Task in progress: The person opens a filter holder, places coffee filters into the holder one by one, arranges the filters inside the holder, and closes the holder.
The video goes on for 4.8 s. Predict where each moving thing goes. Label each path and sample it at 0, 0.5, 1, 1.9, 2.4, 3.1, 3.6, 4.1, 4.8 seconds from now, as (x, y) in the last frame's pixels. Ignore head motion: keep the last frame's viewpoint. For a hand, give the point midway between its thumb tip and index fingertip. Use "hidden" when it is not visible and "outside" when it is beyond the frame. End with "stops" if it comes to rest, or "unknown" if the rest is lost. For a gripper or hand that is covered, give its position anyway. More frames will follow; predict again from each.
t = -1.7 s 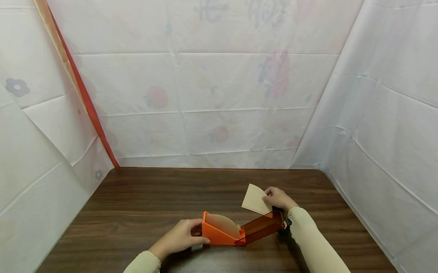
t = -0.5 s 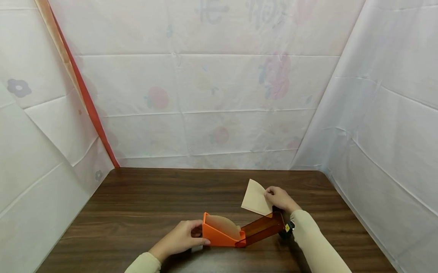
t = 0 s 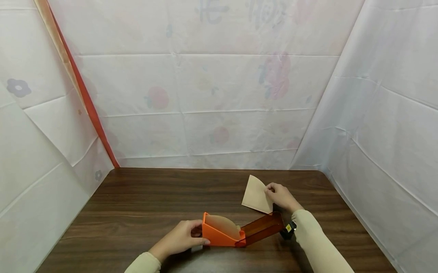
brown paper coffee filter: (257, 196) (256, 194) (256, 192) (254, 187) (252, 185) (249, 185) (245, 188) (241, 193) (236, 203)
right hand: (260, 192) (260, 190) (260, 187) (258, 182) (256, 181) (254, 181) (251, 184) (247, 189) (240, 199)

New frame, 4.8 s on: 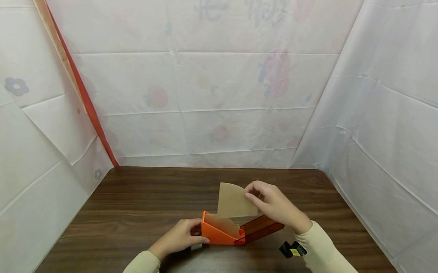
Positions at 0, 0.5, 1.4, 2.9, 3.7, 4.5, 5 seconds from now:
brown paper coffee filter: (235, 202) (232, 209) (226, 217) (222, 225) stops
right hand: (240, 198) (236, 205) (229, 213) (224, 223) stops

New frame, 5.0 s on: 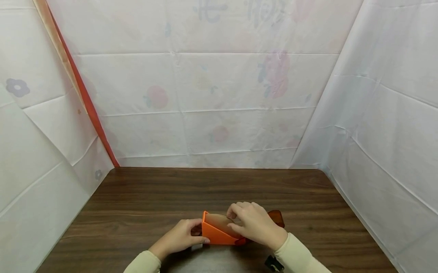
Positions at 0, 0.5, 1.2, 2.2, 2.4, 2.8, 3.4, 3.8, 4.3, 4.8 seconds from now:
translucent amber hinged lid of the filter holder: (275, 218) (275, 218) (275, 218) (275, 218) (275, 218) (275, 218) (262, 226) (261, 225) stops
right hand: (223, 224) (228, 217) (238, 212) (255, 210) (258, 211) (264, 218) (268, 225) (266, 225) (265, 223) (260, 221)

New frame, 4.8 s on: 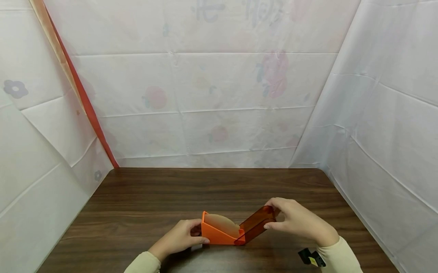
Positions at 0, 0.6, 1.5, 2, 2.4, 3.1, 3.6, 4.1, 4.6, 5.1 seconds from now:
translucent amber hinged lid of the filter holder: (257, 224) (252, 222) (243, 221) (237, 221) (232, 221) (224, 221) (219, 221) stops
right hand: (259, 221) (251, 219) (236, 218) (228, 218) (220, 218) (211, 220) (206, 221) (204, 221) stops

